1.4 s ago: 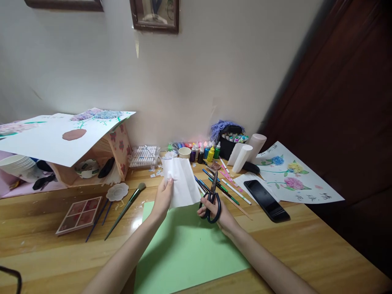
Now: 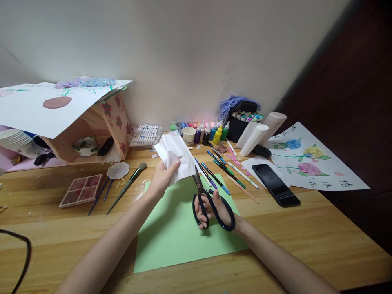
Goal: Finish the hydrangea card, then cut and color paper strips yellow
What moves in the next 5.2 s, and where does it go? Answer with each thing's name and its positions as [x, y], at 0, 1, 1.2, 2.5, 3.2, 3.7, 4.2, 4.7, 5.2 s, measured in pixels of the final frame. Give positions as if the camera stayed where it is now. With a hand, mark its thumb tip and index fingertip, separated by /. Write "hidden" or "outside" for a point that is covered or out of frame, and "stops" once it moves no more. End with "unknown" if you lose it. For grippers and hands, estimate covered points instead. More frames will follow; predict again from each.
white paper sheet: [175, 156] [176, 158] [176, 158] [185, 163] [187, 165] [185, 161] [190, 166] [192, 168] [193, 169]
left hand: [183, 160]/[180, 158] [183, 161]/[179, 159] [183, 161]/[179, 160] [190, 167]/[186, 166] [192, 169]/[188, 166] [189, 170]/[186, 171] [195, 173]/[189, 172] [198, 175]/[193, 173] [198, 177]/[193, 175]
right hand: [215, 189]/[198, 211] [212, 194]/[201, 210] [209, 196]/[202, 210] [218, 193]/[203, 208] [218, 192]/[202, 207] [217, 185]/[204, 208] [211, 191]/[202, 204] [220, 190]/[201, 205] [218, 190]/[203, 204]

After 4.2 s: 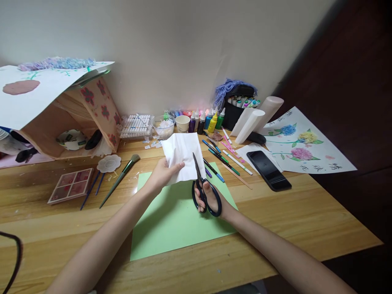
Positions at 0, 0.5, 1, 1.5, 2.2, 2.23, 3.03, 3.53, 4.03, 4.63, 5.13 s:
white paper sheet: [183, 156] [185, 158] [186, 159] [187, 161] [191, 165] [191, 165] [193, 170] [194, 172] [168, 144] [168, 147] [170, 148]
black scissors: [203, 187] [204, 187] [205, 186] [205, 183] [208, 182] [208, 182] [211, 179] [212, 177] [206, 185] [197, 196] [197, 195]
left hand: [188, 163]/[183, 162] [191, 165]/[186, 163] [191, 166]/[187, 165] [193, 168]/[188, 167] [196, 172]/[191, 171] [196, 172]/[191, 171] [200, 177]/[195, 176] [201, 178]/[196, 177] [179, 153]/[173, 151] [179, 155]/[175, 153] [181, 156]/[177, 153]
right hand: [204, 180]/[196, 193] [213, 179]/[194, 194] [211, 179]/[197, 193] [210, 177]/[197, 193] [211, 175]/[203, 198] [210, 175]/[203, 198] [213, 171]/[203, 193] [213, 168]/[205, 188] unknown

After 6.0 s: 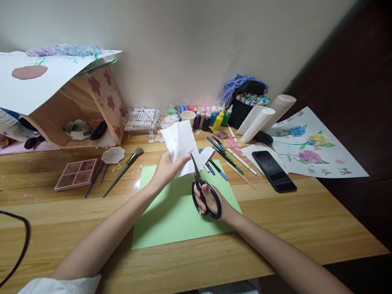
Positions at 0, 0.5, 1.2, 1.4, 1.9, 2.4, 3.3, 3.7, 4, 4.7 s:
white paper sheet: [181, 147] [185, 152] [186, 154] [185, 153] [188, 157] [190, 161] [192, 163] [195, 166] [194, 166] [199, 166]
black scissors: [201, 188] [202, 187] [204, 186] [204, 186] [204, 185] [205, 183] [208, 181] [211, 180] [210, 179] [213, 176]
left hand: [192, 155]/[187, 153] [193, 157]/[188, 157] [195, 161]/[189, 159] [195, 159]/[189, 158] [196, 161]/[190, 161] [198, 164]/[192, 164] [200, 167]/[194, 168] [203, 171]/[197, 172] [204, 171]/[197, 173] [206, 173]/[201, 176]
right hand: [203, 183]/[195, 197] [210, 181]/[196, 196] [212, 179]/[197, 195] [207, 180]/[197, 194] [211, 178]/[198, 193] [211, 177]/[197, 193] [213, 174]/[200, 190] [215, 173]/[202, 192] [215, 172]/[203, 194] unknown

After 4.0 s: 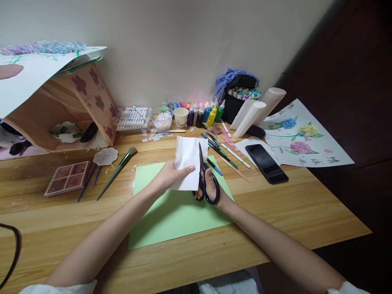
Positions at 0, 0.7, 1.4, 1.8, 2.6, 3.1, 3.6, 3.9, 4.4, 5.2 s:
white paper sheet: [188, 163] [192, 163] [187, 155] [159, 137] [165, 140] [161, 137] [165, 139] [165, 140] [164, 139] [171, 144]
black scissors: [204, 176] [207, 172] [210, 168] [191, 195] [188, 194] [178, 184] [180, 184] [180, 185] [179, 184] [182, 182]
left hand: [197, 167]/[191, 170] [199, 170]/[195, 173] [193, 160]/[191, 166] [166, 143]/[167, 151] [171, 146]/[171, 156] [163, 143]/[163, 151] [165, 146]/[165, 154] [166, 146]/[166, 154] [163, 145]/[163, 157] [168, 149]/[169, 158]

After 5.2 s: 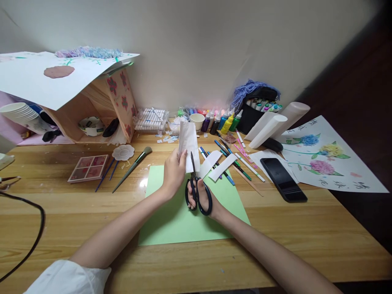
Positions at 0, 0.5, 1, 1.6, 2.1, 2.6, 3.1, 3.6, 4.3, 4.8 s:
white paper sheet: [189, 147] [189, 147] [191, 150] [193, 150] [193, 150] [191, 161] [192, 162] [194, 166] stops
black scissors: [196, 185] [196, 185] [199, 185] [200, 183] [202, 181] [202, 184] [203, 183] [205, 182] [206, 181] [207, 179]
left hand: [186, 152]/[185, 161] [186, 152]/[185, 157] [190, 154]/[190, 157] [190, 154]/[190, 159] [193, 154]/[193, 159] [190, 154]/[189, 157] [193, 155]/[192, 159] [197, 158]/[196, 161] stops
right hand: [201, 179]/[189, 193] [195, 181]/[190, 194] [204, 178]/[190, 191] [203, 178]/[192, 191] [202, 177]/[195, 189] [205, 178]/[193, 194] [206, 177]/[196, 198] [207, 177]/[197, 199] [210, 174]/[201, 197] [208, 174]/[202, 192]

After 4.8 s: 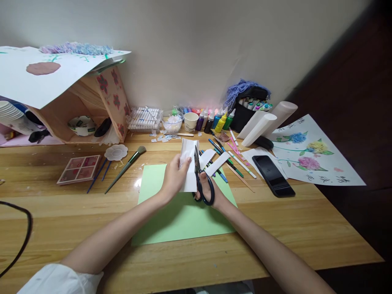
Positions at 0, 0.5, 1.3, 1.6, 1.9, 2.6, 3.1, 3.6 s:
white paper sheet: [189, 165] [190, 165] [190, 166] [196, 164] [172, 143] [175, 154] [175, 154] [179, 157]
black scissors: [200, 177] [202, 175] [203, 172] [211, 167] [190, 195] [185, 193] stops
left hand: [190, 158]/[190, 161] [192, 159]/[192, 162] [189, 157]/[190, 166] [194, 162]/[189, 173] [169, 144]/[169, 153] [169, 145]/[168, 154] [168, 145]/[168, 154] [173, 147]/[172, 158]
right hand: [201, 172]/[195, 190] [202, 169]/[197, 182] [192, 170]/[196, 182] [200, 163]/[201, 176] [196, 183]/[183, 199] [187, 187]/[180, 203] [183, 192]/[181, 204] [190, 189]/[182, 201]

